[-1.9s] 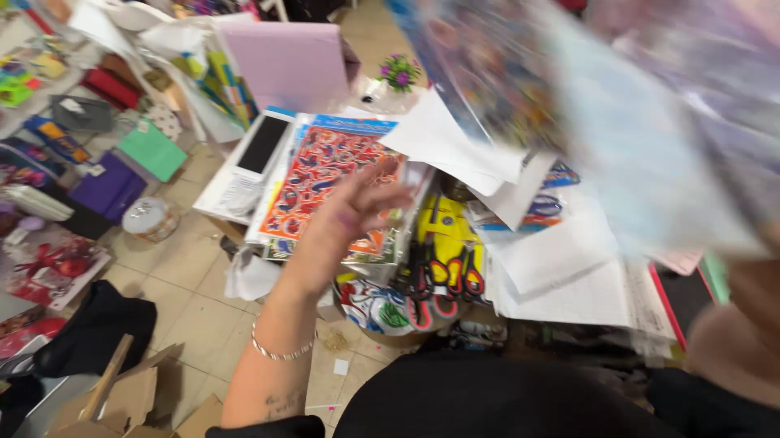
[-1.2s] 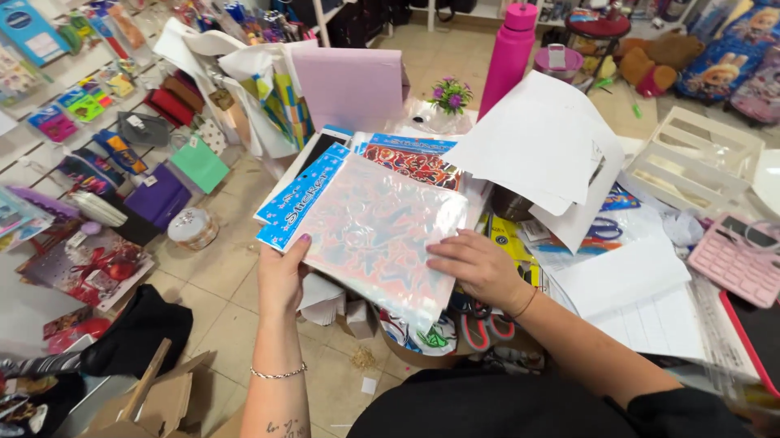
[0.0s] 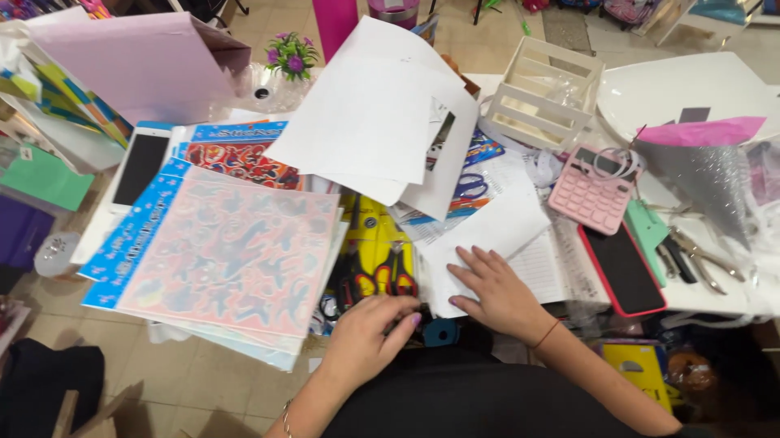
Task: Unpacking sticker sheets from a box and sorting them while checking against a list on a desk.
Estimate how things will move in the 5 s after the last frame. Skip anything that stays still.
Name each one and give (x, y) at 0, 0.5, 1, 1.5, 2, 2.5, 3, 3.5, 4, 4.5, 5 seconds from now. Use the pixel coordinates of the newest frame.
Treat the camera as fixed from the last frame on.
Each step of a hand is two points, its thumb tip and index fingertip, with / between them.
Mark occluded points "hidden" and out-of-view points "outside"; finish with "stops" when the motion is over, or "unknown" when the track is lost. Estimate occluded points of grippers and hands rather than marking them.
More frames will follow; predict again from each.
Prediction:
bunch of white paper sheets: (363, 112) (363, 112) (363, 112) (363, 112) (363, 112) (368, 120) (547, 31) (588, 37) (624, 3) (534, 71) (552, 73)
white sheet with rectangular cutout: (445, 158) (445, 158) (445, 158) (445, 158) (445, 158) (465, 152) (635, 112) (657, 131) (710, 100) (639, 142) (647, 135)
left hand: (416, 318)/(419, 305) (465, 293)/(460, 271) (469, 273)/(440, 232) (482, 294)/(465, 257) (356, 200)/(364, 191) (367, 174)/(345, 159) (511, 80)/(499, 69) (562, 47)/(540, 38) (553, 26)/(547, 13) (493, 99)/(481, 99) (509, 122)/(507, 118)
right hand: (451, 302)/(449, 265) (501, 299)/(488, 275) (555, 271)/(558, 252) (541, 259)/(540, 242) (493, 190)/(493, 165) (484, 139)/(483, 128) (662, 106)/(672, 100) (649, 138)/(660, 128) (681, 127)/(703, 104) (636, 158)/(635, 145) (631, 167)/(649, 150)

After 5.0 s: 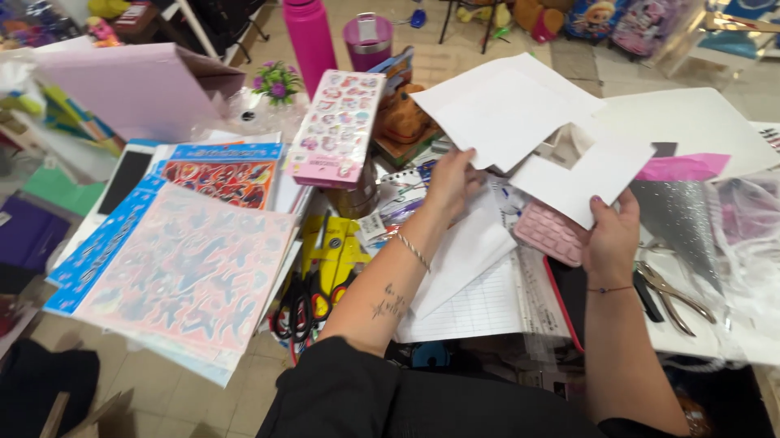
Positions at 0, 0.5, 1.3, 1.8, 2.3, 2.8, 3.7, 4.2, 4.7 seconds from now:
bunch of white paper sheets: (506, 107) (492, 159) stops
white sheet with rectangular cutout: (595, 170) (582, 200) stops
folded white paper: (469, 258) (469, 258) (469, 258) (469, 258) (469, 258) (456, 245) (453, 270) stops
left hand: (476, 152)/(476, 148) (430, 303)/(431, 281) (343, 312)/(339, 296) (438, 329)/(443, 315) (447, 311)/(456, 297) (417, 293)/(437, 278) (459, 424)/(472, 419) outside outside
right hand: (596, 200)/(615, 184) (503, 286)/(502, 259) (474, 326)/(465, 307) (484, 334)/(476, 312) (535, 334)/(535, 314) (520, 344)/(527, 314) outside outside outside

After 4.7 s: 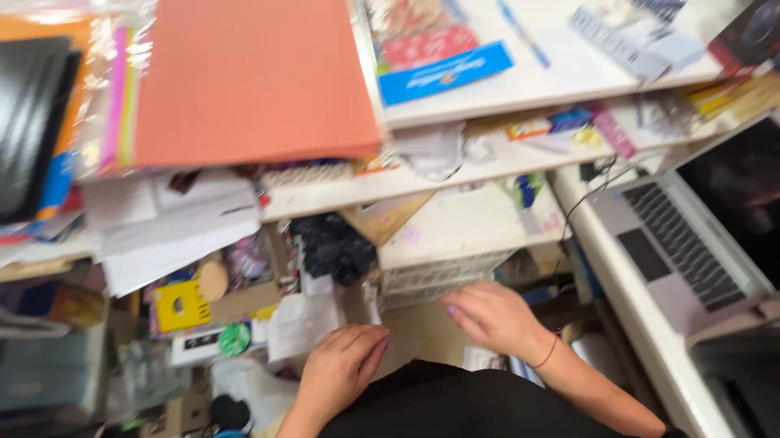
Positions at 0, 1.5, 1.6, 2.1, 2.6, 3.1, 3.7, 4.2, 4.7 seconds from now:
blue pen: (523, 33) (548, 134) (505, 210) outside outside outside outside outside outside
left hand: (385, 346)/(386, 334) (391, 336)/(386, 326) (363, 360)/(358, 349) outside outside outside unknown
right hand: (451, 311)/(442, 302) (555, 144)/(546, 135) (463, 223)/(459, 207) outside outside outside outside outside outside

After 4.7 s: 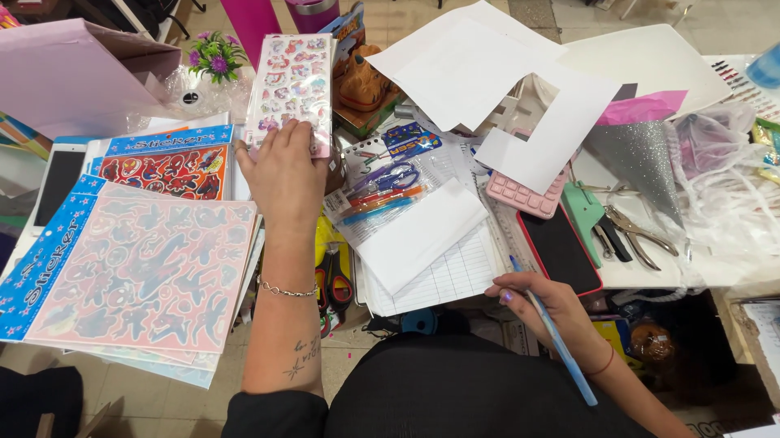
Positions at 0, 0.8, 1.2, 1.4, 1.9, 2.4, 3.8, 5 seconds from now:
blue pen: (552, 331) (624, 282) (603, 302) (583, 304) (534, 309) (528, 308) (520, 304) (521, 306)
pink unicorn sticker sheet: (292, 92) (473, 240) (468, 250) (459, 246) (379, 215) (357, 209) (356, 206) (423, 189)
left hand: (319, 150)/(308, 126) (390, 230)/(399, 220) (390, 243)/(394, 229) (412, 263)/(411, 249) (364, 197)/(343, 171) (374, 240)/(374, 222) (356, 233)/(360, 221) (398, 252)/(398, 244)
right hand: (503, 294)/(493, 281) (592, 254)/(587, 210) (533, 255)/(544, 241) (515, 259)/(526, 247) (485, 274)/(482, 255) (474, 280)/(468, 266) (468, 277)/(460, 268) (474, 281)/(474, 246)

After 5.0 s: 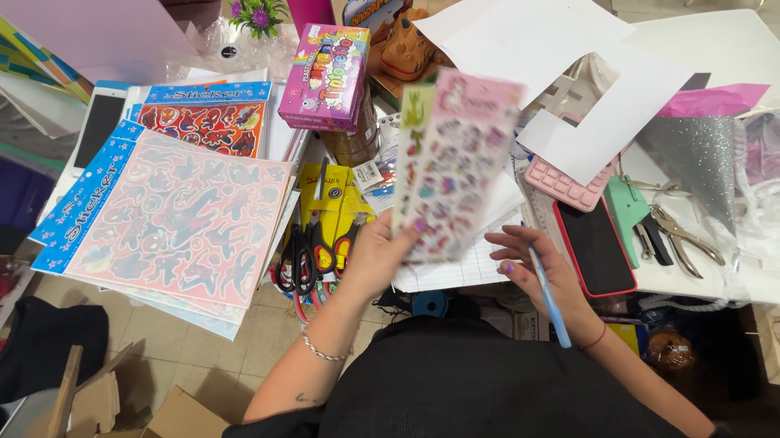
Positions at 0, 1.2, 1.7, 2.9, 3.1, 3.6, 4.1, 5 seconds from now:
blue pen: (548, 296) (567, 294) (557, 285) (570, 293) (569, 294) (569, 297) (566, 305) (582, 316)
pink unicorn sticker sheet: (461, 164) (523, 211) (516, 200) (533, 203) (530, 203) (525, 207) (521, 214) (517, 226)
green dinosaur sticker sheet: (412, 146) (421, 173) (420, 168) (423, 188) stops
pink cars sticker sheet: hidden (467, 187) (459, 188) (472, 192) (466, 194) (458, 200) (458, 198) (458, 206)
left hand: (428, 227)/(427, 218) (453, 252)/(450, 232) (454, 254)/(454, 233) (406, 236)/(383, 198) (435, 241)/(429, 211) (441, 253)/(448, 234) (447, 263)/(446, 230) (446, 274)/(449, 248)
right hand: (502, 264)/(505, 229) (517, 252)/(528, 240) (515, 242)/(525, 233) (523, 245)/(538, 230) (520, 249)/(535, 232) (520, 252)/(536, 238) (514, 261)/(530, 243) (525, 262)/(526, 264)

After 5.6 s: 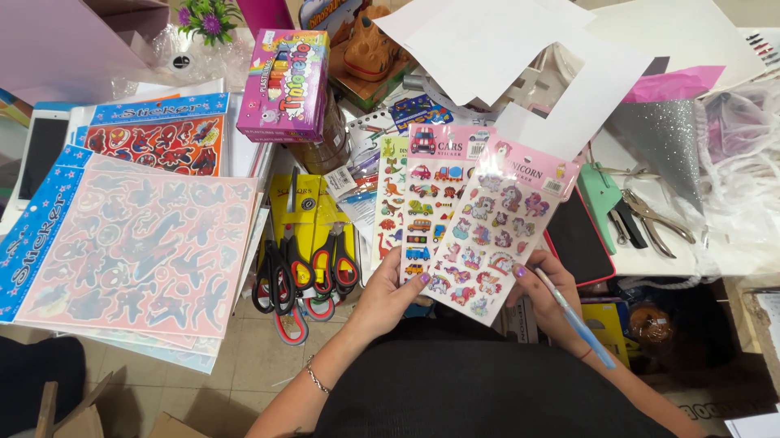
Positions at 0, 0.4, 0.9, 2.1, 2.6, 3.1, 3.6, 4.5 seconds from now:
blue pen: (573, 316) (567, 315) (559, 313) (569, 301) (565, 302) (563, 297) (568, 294) (543, 302)
pink unicorn sticker sheet: (500, 229) (499, 226) (499, 226) (505, 226) (496, 229) (488, 230) (476, 214) (455, 188)
green dinosaur sticker sheet: (394, 197) (394, 197) (394, 197) (407, 199) (385, 186) (410, 223) (483, 230) (485, 236)
left hand: (426, 277)/(423, 249) (427, 279)/(425, 251) (429, 278)/(432, 249) (415, 271)/(415, 242) (344, 240)/(335, 217) (383, 266)/(390, 248) (455, 315)/(472, 298) (430, 275)/(431, 255)
right hand: (516, 267)/(518, 269) (515, 266)/(520, 259) (510, 265)/(517, 253) (523, 254)/(530, 237) (517, 256)/(525, 240) (512, 252)/(518, 237) (507, 251)/(510, 236) (492, 262)/(504, 239)

